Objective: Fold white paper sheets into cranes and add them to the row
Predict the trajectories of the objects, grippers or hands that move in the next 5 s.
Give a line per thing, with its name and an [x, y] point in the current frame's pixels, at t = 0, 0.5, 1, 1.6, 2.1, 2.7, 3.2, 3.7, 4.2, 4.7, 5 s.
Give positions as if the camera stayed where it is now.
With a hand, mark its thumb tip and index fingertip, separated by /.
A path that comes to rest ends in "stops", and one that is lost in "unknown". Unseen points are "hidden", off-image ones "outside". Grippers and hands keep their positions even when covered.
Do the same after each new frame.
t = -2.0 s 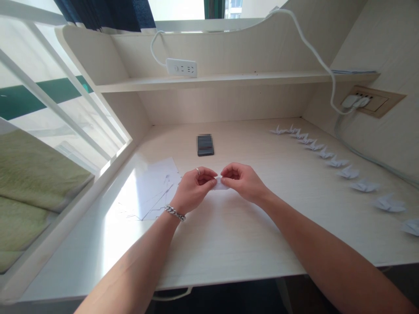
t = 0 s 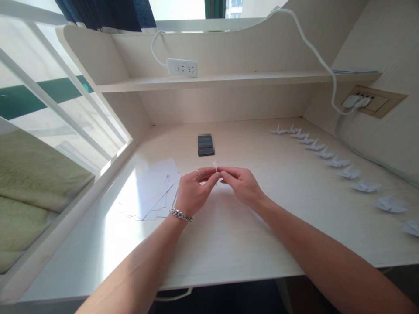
folded white origami paper: [217, 173] [218, 175] [219, 179] [219, 185] [220, 182] [218, 181] [218, 180] [217, 181] [217, 181] [219, 183] [219, 184]
left hand: [219, 175]/[218, 172] [214, 174]/[212, 169] [220, 179]/[218, 177] [218, 182]/[218, 181] [220, 181]/[217, 178] [220, 180]/[216, 174] [220, 179]/[216, 175] [217, 178]/[213, 176] [217, 179]/[213, 174] [219, 180]/[219, 182] [216, 178]/[216, 181]
right hand: [220, 172]/[214, 170] [220, 173]/[220, 174] [219, 179]/[218, 179] [220, 182]/[221, 179] [219, 179]/[218, 180] [220, 179]/[218, 177] [220, 179]/[220, 182] [221, 177]/[221, 182] [221, 179]/[221, 183] [222, 180]/[221, 184] [226, 181]/[220, 184]

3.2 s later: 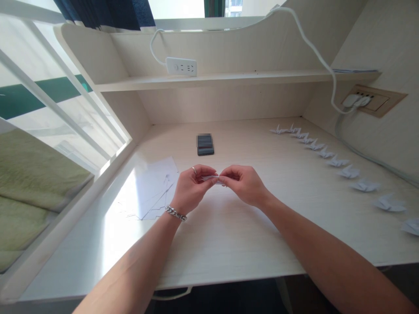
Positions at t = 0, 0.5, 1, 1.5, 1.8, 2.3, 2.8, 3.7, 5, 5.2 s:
left hand: [219, 179]/[215, 174] [216, 178]/[212, 175] [216, 178]/[212, 174] [218, 179]/[218, 181] [215, 178]/[215, 180] [215, 177]/[215, 179] [215, 183]/[221, 184] [213, 180]/[213, 185] [217, 175]/[216, 177] [217, 176]/[216, 177]
right hand: [219, 178]/[219, 181] [220, 177]/[220, 181] [220, 178]/[220, 182] [221, 180]/[220, 184] [225, 181]/[219, 184] [223, 177]/[220, 180] [224, 181]/[223, 185] [228, 179]/[227, 184] [220, 174]/[220, 175] [220, 175]/[221, 175]

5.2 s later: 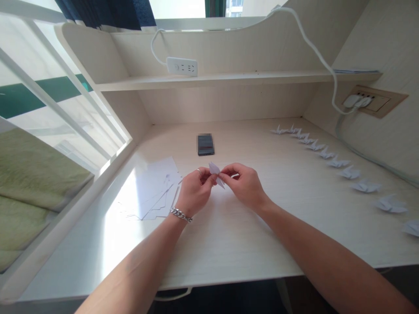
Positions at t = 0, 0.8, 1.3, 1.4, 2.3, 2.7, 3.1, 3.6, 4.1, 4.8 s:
folded white origami paper: [216, 174] [219, 172] [218, 172] [218, 172] [219, 170] [219, 168] [218, 167] [224, 164] [222, 166] [221, 166]
left hand: [217, 176]/[217, 177] [218, 176]/[213, 173] [219, 177]/[218, 175] [218, 176]/[218, 175] [214, 173]/[213, 173] [215, 172]/[214, 171] [215, 174]/[217, 173] [219, 177]/[228, 173] [222, 176]/[220, 171] [218, 173]/[217, 171]
right hand: [221, 175]/[221, 175] [222, 176]/[220, 176] [222, 177]/[218, 176] [221, 177]/[217, 176] [220, 174]/[217, 173] [220, 174]/[217, 173] [221, 174]/[215, 172] [222, 169]/[222, 166] [221, 170]/[222, 170] [219, 172]/[220, 171]

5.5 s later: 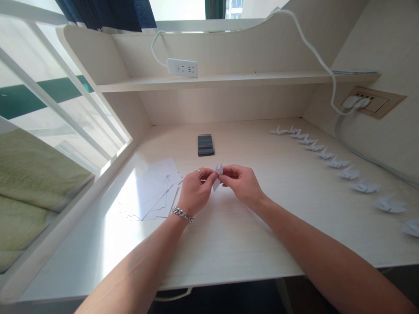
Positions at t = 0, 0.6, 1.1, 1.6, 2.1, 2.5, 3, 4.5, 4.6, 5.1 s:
folded white origami paper: [218, 176] [219, 177] [219, 182] [220, 182] [221, 183] [221, 184] [221, 184] [221, 180] [220, 183] [217, 179]
left hand: [219, 173]/[218, 177] [220, 173]/[219, 179] [222, 177]/[220, 183] [222, 179]/[221, 184] [220, 181]/[221, 186] [220, 182]/[220, 189] [221, 181]/[222, 187] [220, 180]/[217, 186] [218, 180]/[216, 185] [206, 165]/[202, 178]
right hand: [217, 176]/[217, 173] [216, 178]/[221, 179] [219, 174]/[221, 176] [219, 175]/[220, 177] [221, 176]/[220, 175] [221, 177]/[221, 174] [221, 178]/[222, 177] [222, 179]/[222, 184] stops

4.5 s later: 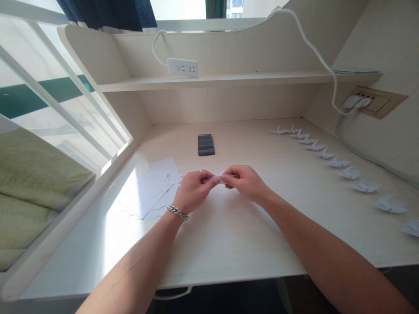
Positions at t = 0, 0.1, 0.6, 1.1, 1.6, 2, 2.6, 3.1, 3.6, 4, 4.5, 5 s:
folded white origami paper: [221, 180] [221, 182] [217, 178] [218, 170] [218, 173] [220, 178] [221, 182] [219, 181] [220, 181] [220, 179] stops
left hand: [220, 180]/[217, 186] [218, 179]/[216, 185] [206, 165]/[202, 178] [221, 174]/[216, 174] [220, 176]/[215, 174] [222, 181]/[218, 178] [219, 184]/[220, 181] [220, 179]/[219, 178] [220, 179]/[220, 178] [220, 180]/[215, 176] stops
right hand: [222, 179]/[222, 183] [221, 181]/[223, 186] [219, 178]/[221, 185] [218, 172]/[216, 174] [219, 175]/[222, 172] [220, 180]/[221, 176] [222, 179]/[221, 179] [220, 180]/[221, 179] [218, 182]/[223, 179] [219, 182]/[226, 177] [218, 178]/[228, 176] [219, 177]/[227, 173]

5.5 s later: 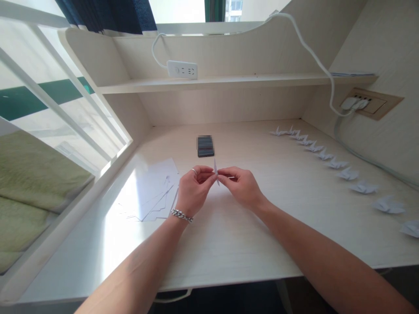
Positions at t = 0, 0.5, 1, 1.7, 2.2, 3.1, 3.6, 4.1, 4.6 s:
folded white origami paper: [216, 172] [219, 177] [219, 185] [218, 182] [217, 186] [218, 177] [215, 177] [214, 171] [216, 169]
left hand: [219, 176]/[213, 172] [221, 180]/[218, 176] [217, 183]/[217, 180] [218, 177]/[218, 178] [217, 178]/[217, 182] [221, 179]/[219, 181] [217, 178]/[214, 175] stops

